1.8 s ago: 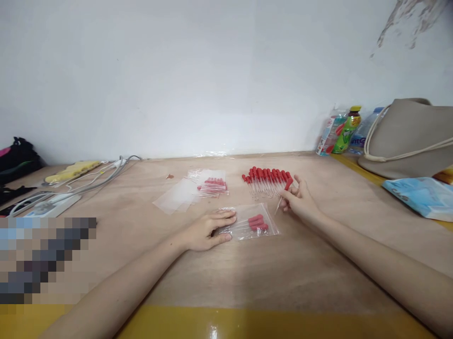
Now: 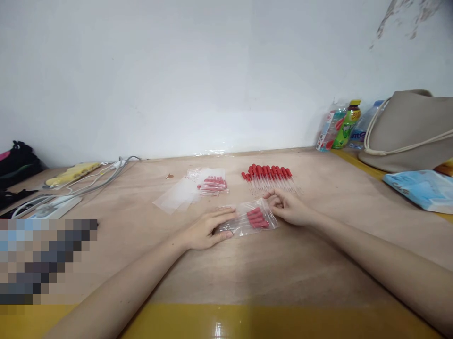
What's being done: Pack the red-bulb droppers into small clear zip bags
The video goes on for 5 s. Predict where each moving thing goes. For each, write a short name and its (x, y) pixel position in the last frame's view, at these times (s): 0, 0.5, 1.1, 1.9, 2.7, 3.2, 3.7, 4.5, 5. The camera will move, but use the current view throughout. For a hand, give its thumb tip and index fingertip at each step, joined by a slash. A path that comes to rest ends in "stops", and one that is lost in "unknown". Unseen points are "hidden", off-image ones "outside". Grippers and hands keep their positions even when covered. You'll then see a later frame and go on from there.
clear zip bag: (248, 218) (247, 217) (248, 217) (248, 218) (248, 218) (247, 219) (261, 204) (220, 184) (220, 184)
clear zip bag: hidden hidden hidden hidden hidden hidden hidden (176, 195) (222, 201)
red-bulb dropper: hidden (257, 169) (275, 171) (282, 194) (253, 208) hidden hidden hidden hidden
left hand: (231, 235)/(240, 215) (231, 236)/(240, 220) (230, 236)/(240, 219) (230, 236)/(239, 214) (231, 235)/(239, 214) (231, 236)/(241, 214) (221, 212)/(224, 204) (179, 197)/(182, 201) (211, 206)/(219, 197)
right hand: (266, 208)/(265, 200) (251, 167)/(253, 169) (278, 155)/(279, 159) (292, 180)/(295, 186) (263, 207)/(265, 198) (261, 208)/(264, 209) (275, 191)/(274, 189) (229, 187)/(229, 188) (250, 178)/(254, 179)

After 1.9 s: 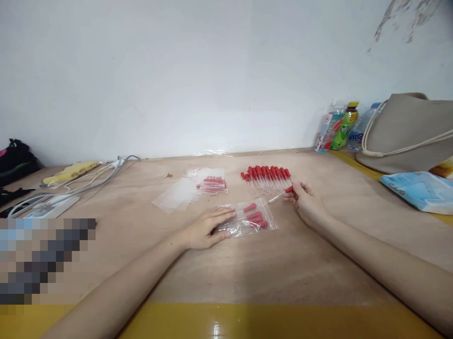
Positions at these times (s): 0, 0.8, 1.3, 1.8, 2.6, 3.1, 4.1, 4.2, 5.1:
clear zip bag: (247, 218) (247, 217) (246, 218) (261, 203) (220, 184) stops
clear zip bag: hidden hidden hidden hidden (175, 194) (221, 201) (238, 215) stops
red-bulb dropper: (281, 194) (252, 207) hidden hidden hidden hidden hidden hidden hidden
red-bulb dropper: hidden hidden hidden hidden hidden hidden (276, 190) (275, 191) (256, 210)
left hand: (229, 236)/(238, 214) (230, 235)/(239, 213) (230, 235)/(240, 214) (220, 211)/(224, 204) (178, 196)/(181, 200) (210, 206)/(218, 197) (234, 229)/(237, 214) stops
right hand: (291, 180)/(294, 187) (262, 207)/(264, 198) (260, 208)/(263, 208) (274, 191)/(273, 189) (228, 187)/(228, 188) (250, 178)/(253, 179) (269, 189)/(282, 175) (267, 190)/(281, 176) (267, 211)/(266, 205)

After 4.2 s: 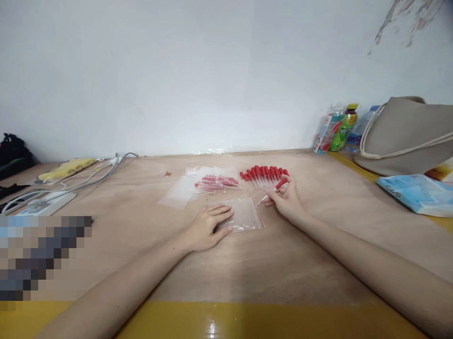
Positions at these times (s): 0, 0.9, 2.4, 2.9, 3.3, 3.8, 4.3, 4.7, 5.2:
clear zip bag: (236, 215) (236, 212) (241, 214) (242, 216) (243, 221) (244, 219) stops
red-bulb dropper: (273, 191) (254, 209) (245, 221) (246, 226) stops
red-bulb dropper: hidden hidden hidden hidden hidden (250, 179) (284, 195) (262, 209) (248, 218)
left hand: (231, 228)/(235, 212) (231, 228)/(236, 210) (228, 228)/(231, 216) (226, 228)/(225, 222) (226, 227)/(224, 226) (225, 229)/(232, 223) (228, 229)/(236, 220) (229, 229)/(237, 211) (229, 230)/(237, 211)
right hand: (266, 190)/(279, 176) (265, 211)/(265, 205) (262, 223)/(261, 208) (263, 205)/(264, 199) (243, 180)/(250, 185) (244, 183)/(250, 184) (272, 197)/(289, 179) (268, 209)/(271, 205) (261, 219)/(258, 210)

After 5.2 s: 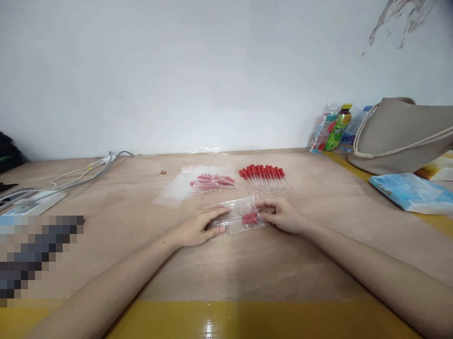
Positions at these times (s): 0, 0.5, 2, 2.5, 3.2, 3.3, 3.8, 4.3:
red-bulb dropper: hidden hidden (270, 194) (252, 214) (241, 214) stops
left hand: (224, 229)/(232, 210) (224, 227)/(226, 222) (224, 233)/(230, 213) (224, 231)/(230, 211) (225, 231)/(231, 212) (224, 231)/(231, 212) (224, 233)/(233, 215) (224, 234)/(234, 216)
right hand: (256, 217)/(253, 209) (257, 189)/(256, 189) (266, 191)/(276, 186) (258, 215)/(258, 212) (255, 215)/(254, 201) (256, 214)/(254, 203) (265, 184)/(265, 186) (251, 174)/(252, 171)

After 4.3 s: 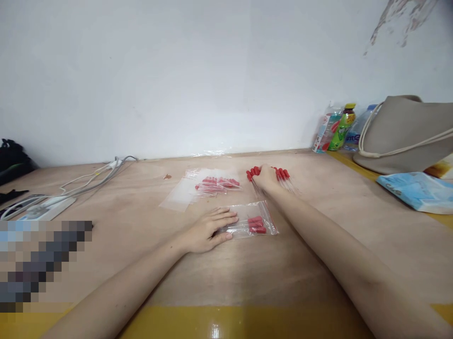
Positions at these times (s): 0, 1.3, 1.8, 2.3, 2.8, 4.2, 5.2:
red-bulb dropper: (258, 176) (261, 211) (247, 215) (245, 217) (245, 217) hidden hidden
red-bulb dropper: hidden hidden hidden hidden hidden (279, 198) (251, 211)
right hand: (256, 176)/(257, 173) (267, 215)/(267, 212) (262, 211)/(263, 217) (264, 185)/(266, 187) unknown

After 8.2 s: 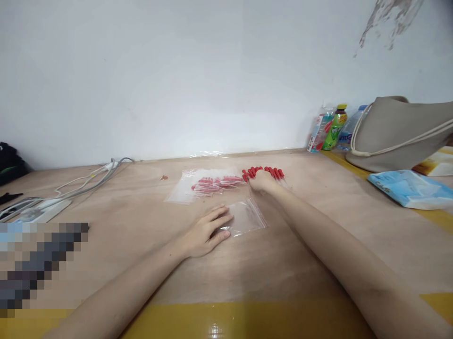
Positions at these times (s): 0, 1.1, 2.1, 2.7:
red-bulb dropper: (253, 178) (280, 195) (261, 207) (250, 215)
right hand: (250, 182)/(253, 184) (276, 191)/(283, 182) (268, 208)/(265, 203) (262, 210)/(253, 213)

